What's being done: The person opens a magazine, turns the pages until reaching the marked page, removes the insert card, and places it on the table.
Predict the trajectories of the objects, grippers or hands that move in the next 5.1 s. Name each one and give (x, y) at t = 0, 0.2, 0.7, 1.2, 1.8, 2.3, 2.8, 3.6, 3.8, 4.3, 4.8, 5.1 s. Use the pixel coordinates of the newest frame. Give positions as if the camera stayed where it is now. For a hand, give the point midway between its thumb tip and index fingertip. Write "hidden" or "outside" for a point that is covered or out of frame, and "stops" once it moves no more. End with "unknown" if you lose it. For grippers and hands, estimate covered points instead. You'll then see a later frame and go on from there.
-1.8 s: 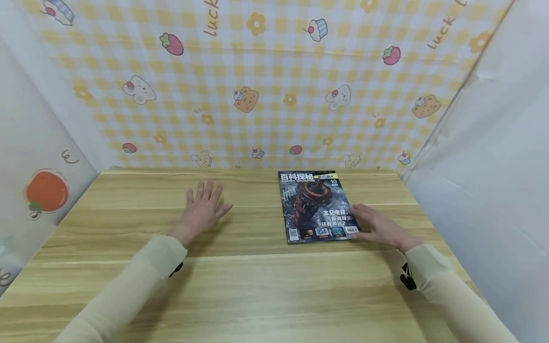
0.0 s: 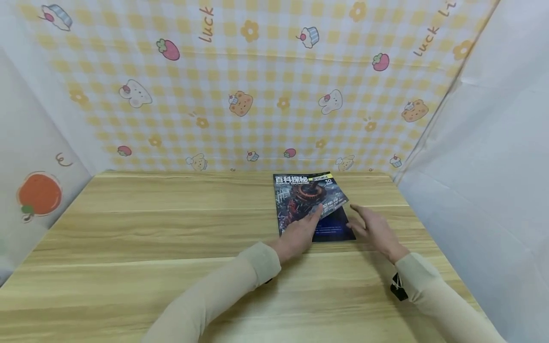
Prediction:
magazine: (312, 206) (310, 206) (309, 205) (283, 201) (280, 205) stops
left hand: (313, 219) (311, 215) (288, 196) (238, 186) (230, 209) (229, 226) (275, 233) (278, 234) (278, 234) (286, 233) (318, 236) (321, 227)
right hand: (346, 217) (336, 227) (333, 234) (333, 234) (334, 233) (334, 233) (335, 236) (340, 230) (340, 229) (345, 231) (347, 227) (349, 225)

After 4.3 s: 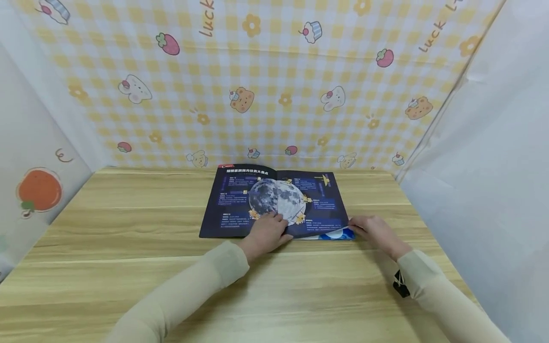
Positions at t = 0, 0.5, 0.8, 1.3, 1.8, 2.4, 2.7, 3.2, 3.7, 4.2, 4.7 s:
left hand: (287, 232) (319, 234) (322, 226) (315, 207) (292, 193) (263, 211) (256, 219) (248, 223) (245, 225) (253, 226) (255, 226)
right hand: (347, 229) (349, 226) (351, 224) (351, 216) (338, 233) (338, 233) (338, 233) (339, 232) (339, 232) (339, 230) (343, 235)

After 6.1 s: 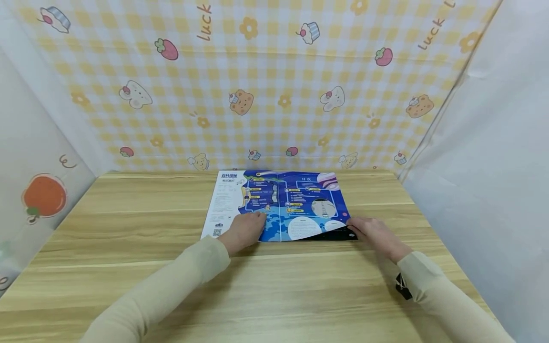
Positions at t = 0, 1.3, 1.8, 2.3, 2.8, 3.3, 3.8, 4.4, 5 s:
left hand: (262, 225) (311, 204) (298, 188) (273, 194) (258, 214) (248, 228) (237, 236) (247, 236) (255, 234)
right hand: (347, 229) (348, 209) (339, 230) unknown

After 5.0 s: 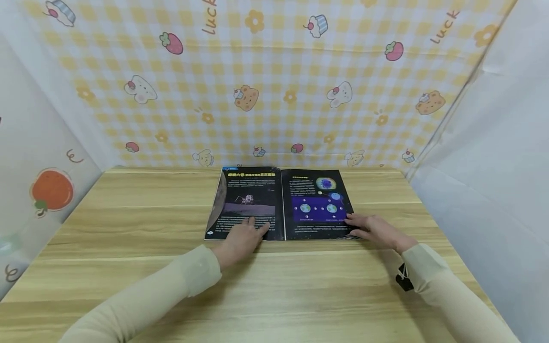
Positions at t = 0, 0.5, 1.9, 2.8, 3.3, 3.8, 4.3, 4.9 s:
left hand: (258, 232) (261, 233) (271, 229) (327, 223) (322, 211) (325, 210) (316, 218) (299, 216)
right hand: (346, 229) (350, 234) (353, 225) (355, 222) (359, 215) (349, 229) stops

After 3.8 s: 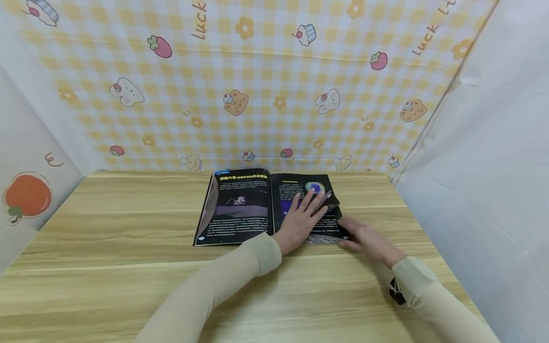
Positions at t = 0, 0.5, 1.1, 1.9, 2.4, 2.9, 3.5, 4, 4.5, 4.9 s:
left hand: (314, 213) (306, 221) (289, 220) (254, 224) (259, 226) (259, 227) (259, 224) (291, 227) (323, 230) (324, 222)
right hand: (338, 232) (337, 235) (338, 235) (337, 236) (338, 234) (343, 237) (344, 234) (346, 227) stops

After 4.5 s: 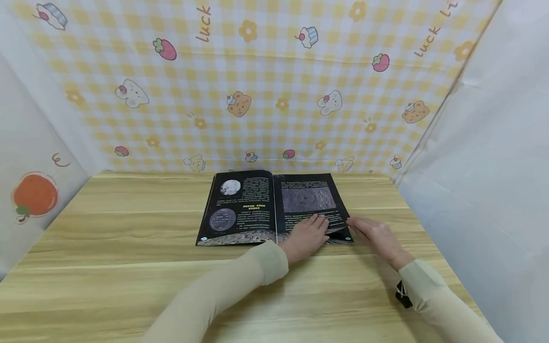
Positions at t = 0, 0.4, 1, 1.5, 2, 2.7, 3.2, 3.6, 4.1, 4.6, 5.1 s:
left hand: (325, 230) (327, 223) (321, 219) (293, 219) (279, 228) (251, 232) (236, 235) (243, 235) (253, 234) (262, 234) (263, 234)
right hand: (349, 227) (349, 226) (340, 235) (338, 237) (339, 237) (339, 237) (339, 237) (339, 237) (339, 236) (341, 236) (345, 237)

